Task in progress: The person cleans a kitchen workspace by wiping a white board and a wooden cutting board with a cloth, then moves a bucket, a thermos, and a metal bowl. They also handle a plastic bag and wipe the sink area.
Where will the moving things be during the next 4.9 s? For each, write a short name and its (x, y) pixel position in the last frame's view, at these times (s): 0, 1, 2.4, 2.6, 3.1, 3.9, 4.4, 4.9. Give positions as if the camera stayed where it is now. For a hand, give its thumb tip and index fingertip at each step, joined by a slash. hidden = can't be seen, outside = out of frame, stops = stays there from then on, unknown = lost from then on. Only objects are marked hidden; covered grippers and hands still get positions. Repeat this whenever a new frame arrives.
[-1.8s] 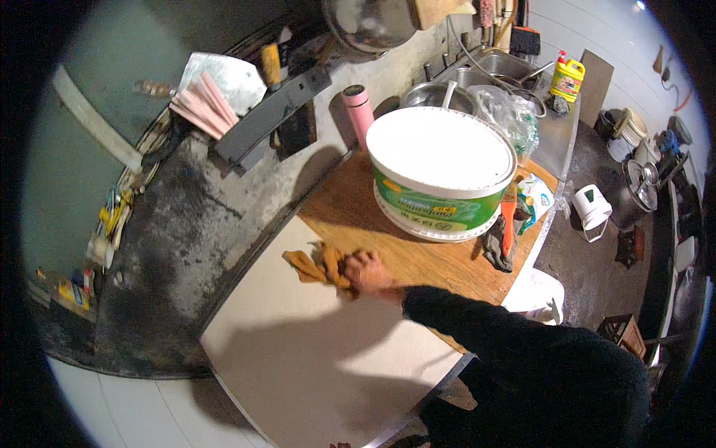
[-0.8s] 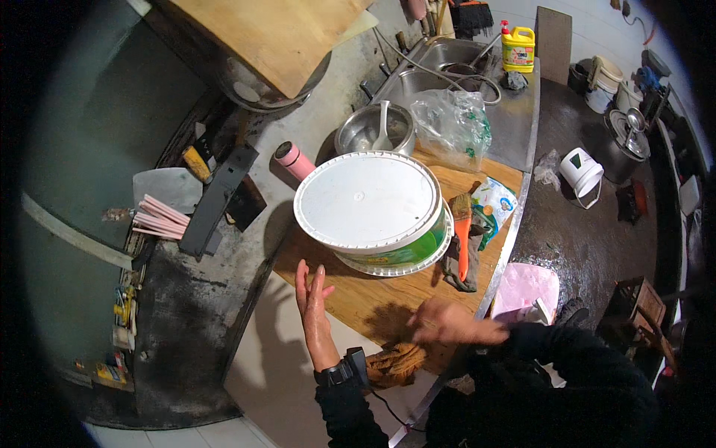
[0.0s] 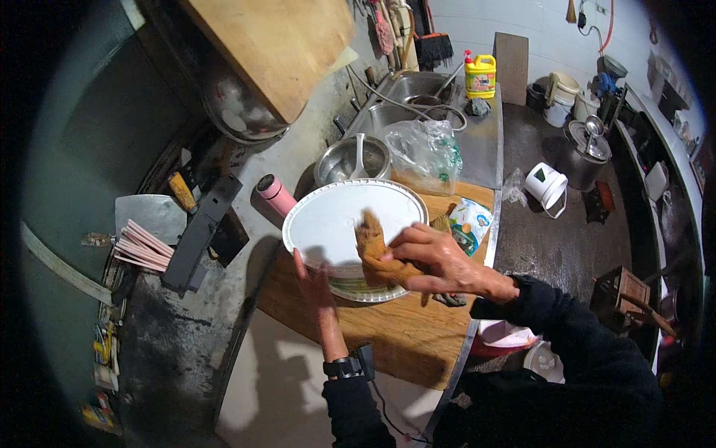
orange-brown cloth: (380, 258) (316, 252) (363, 352) (329, 411) (384, 429) (403, 447) (379, 324) (397, 312)
white bucket with green label: (354, 237) (367, 235) (288, 374) (265, 422) outside stops
left hand: (325, 262)/(295, 244) (356, 266)/(324, 253) (230, 394)/(221, 386) (225, 439)/(216, 430) outside outside (350, 426)/(327, 411) (403, 325)/(398, 307)
right hand: (407, 285)/(390, 257) (332, 263)/(326, 249) (369, 373)/(340, 354) (344, 431)/(313, 428) (403, 439)/(391, 442) (400, 441)/(397, 439) (408, 331)/(393, 316) (455, 322)/(451, 314)

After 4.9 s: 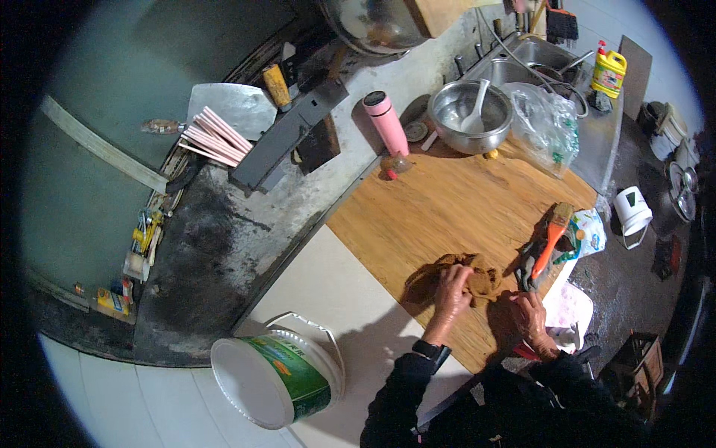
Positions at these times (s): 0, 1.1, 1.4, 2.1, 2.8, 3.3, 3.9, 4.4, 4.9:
orange-brown cloth: (470, 278) (356, 194) (359, 210) (396, 209) (360, 282) (430, 261) stops
cut bottle-top funnel with red cap: (394, 166) (394, 166) (394, 166) (394, 166) (394, 166) (394, 166) (400, 174) (380, 227) (200, 211)
left hand: (466, 291)/(469, 272) (365, 198)/(347, 194) (344, 219)/(341, 213) (408, 215)/(396, 206) (361, 292)/(351, 279) (431, 202)/(423, 175) (397, 194)/(391, 196) (363, 265)/(359, 227) (202, 240)/(193, 227)
right hand: (514, 310)/(515, 300) (506, 322)/(509, 313) (508, 316)/(510, 310) (507, 314)/(510, 308) (503, 315)/(504, 305) (502, 316)/(503, 305) (503, 316)/(503, 308) (504, 310)/(506, 307) (506, 303)/(509, 301)

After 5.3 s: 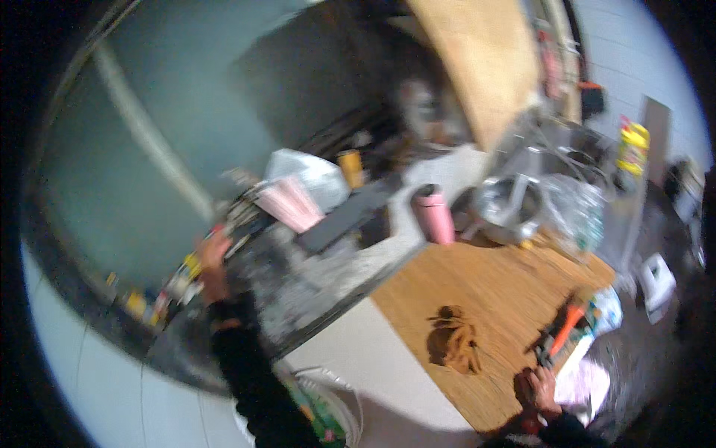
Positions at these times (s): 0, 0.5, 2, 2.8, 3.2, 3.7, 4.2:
orange-handled paintbrush: (571, 320) (571, 320) (506, 320) (508, 336) stops
white and green plastic packet: (604, 312) (604, 312) (601, 304) (554, 316) (403, 326) (317, 321) (319, 323)
grey rag: (550, 345) (550, 345) (550, 345) (550, 345) (550, 345) (550, 345) (565, 325)
left hand: (214, 238)/(209, 230) (307, 265)/(301, 252) (489, 351)/(487, 334) (533, 366)/(522, 338) (403, 345)/(402, 344) (316, 344)/(317, 339) (416, 356)/(408, 345)
right hand: (523, 382)/(527, 378) (519, 390)/(521, 379) (605, 310)/(598, 320) (552, 323)/(546, 334) (532, 355)/(528, 358) (560, 382)/(558, 383) (555, 342)/(565, 343)

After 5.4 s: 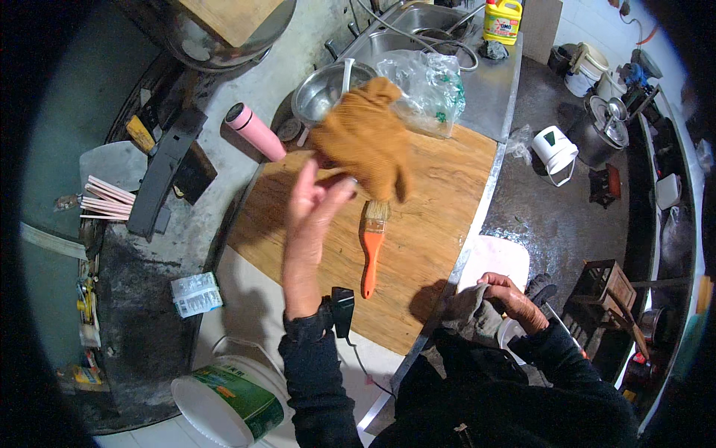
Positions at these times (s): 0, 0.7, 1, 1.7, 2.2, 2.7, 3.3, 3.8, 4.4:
orange-brown cloth: (364, 137) (418, 158) stops
orange-handled paintbrush: (373, 242) (342, 274) (283, 408) outside (308, 426) (320, 434) (346, 417) (347, 366) (354, 354)
grey rag: (472, 314) (472, 294) (392, 368) (362, 363) (494, 193) (338, 385) (326, 270) (285, 238) (337, 236)
left hand: (340, 193)/(329, 165) (345, 315)/(343, 312) (314, 432)/(304, 424) outside (335, 446)/(336, 433) (351, 444)/(347, 436) (373, 433)/(375, 425) (370, 389)/(361, 388) (349, 257)/(318, 232)
right hand: (482, 288)/(483, 291) (489, 272)/(477, 263) (411, 377)/(399, 368) (388, 373)/(382, 371) (482, 202)/(483, 203) (347, 377)/(346, 373) (329, 298)/(327, 292) (307, 239)/(306, 235) (398, 242)/(395, 228)

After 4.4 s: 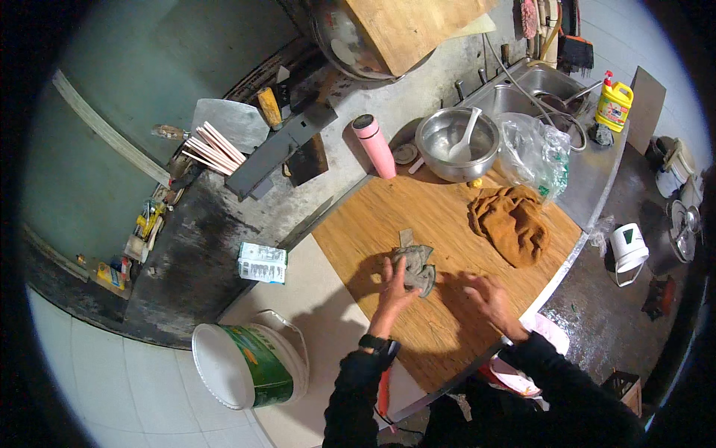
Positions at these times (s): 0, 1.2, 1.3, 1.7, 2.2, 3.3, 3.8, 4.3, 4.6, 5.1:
orange-brown cloth: (511, 224) (511, 224) (511, 224) (511, 224) (511, 224) (506, 215) (326, 286) (352, 276) (430, 264) (506, 262)
pink thermos: (375, 147) (375, 147) (375, 147) (380, 148) (393, 183) (344, 287) (342, 291) (339, 296) (320, 296) (270, 302)
grey rag: (415, 267) (383, 193) stops
left hand: (419, 289)/(400, 257) (389, 191)/(371, 177) (389, 175)/(361, 162) (389, 138)/(363, 128) (402, 184)/(381, 165) (358, 299)/(333, 273) (365, 294)/(337, 265) (366, 295)/(343, 270) (328, 293)/(307, 278) (274, 298)/(247, 295)
right hand: (468, 292)/(470, 279) (506, 315)/(509, 307) (506, 313)/(510, 307) (505, 313)/(509, 308) (507, 311)/(511, 306) (509, 217)/(510, 226) (329, 303)/(330, 292) (347, 249)/(349, 249) (445, 230)/(445, 237) (534, 209)/(529, 218)

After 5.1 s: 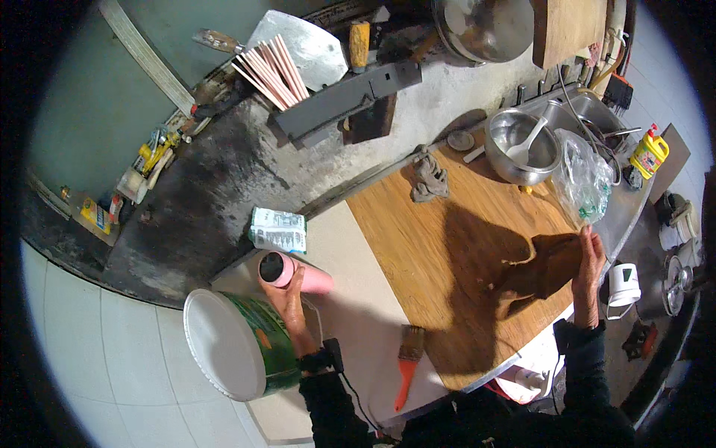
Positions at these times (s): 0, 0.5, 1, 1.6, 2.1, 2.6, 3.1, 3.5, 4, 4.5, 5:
orange-handled paintbrush: (408, 363) (409, 354) (392, 309) (343, 324) (442, 312) (476, 306) (578, 267) (562, 279) (561, 286) (561, 280) (566, 278)
grey rag: (428, 177) (428, 177) (428, 177) (428, 177) (428, 177) (428, 177) (428, 177) (425, 176) (417, 169) (495, 286) (353, 201)
left hand: (300, 269)/(264, 260) (409, 368)/(396, 346) (397, 325)/(380, 306) (359, 322)/(357, 316) (437, 315)/(441, 302) (465, 340)/(466, 326) (352, 287)/(348, 265) (423, 183)/(407, 155) (422, 169)/(417, 154) (480, 290)/(495, 278) (357, 220)/(361, 205)
right hand: (587, 230)/(580, 237) (554, 282)/(560, 273) (552, 281)/(558, 272) (514, 331)/(510, 322) (461, 353)/(456, 345) (482, 341)/(476, 344) (560, 301)/(563, 301) (548, 308)/(552, 306) (546, 314)/(552, 311) (547, 310)/(552, 307) (551, 307)/(556, 305)

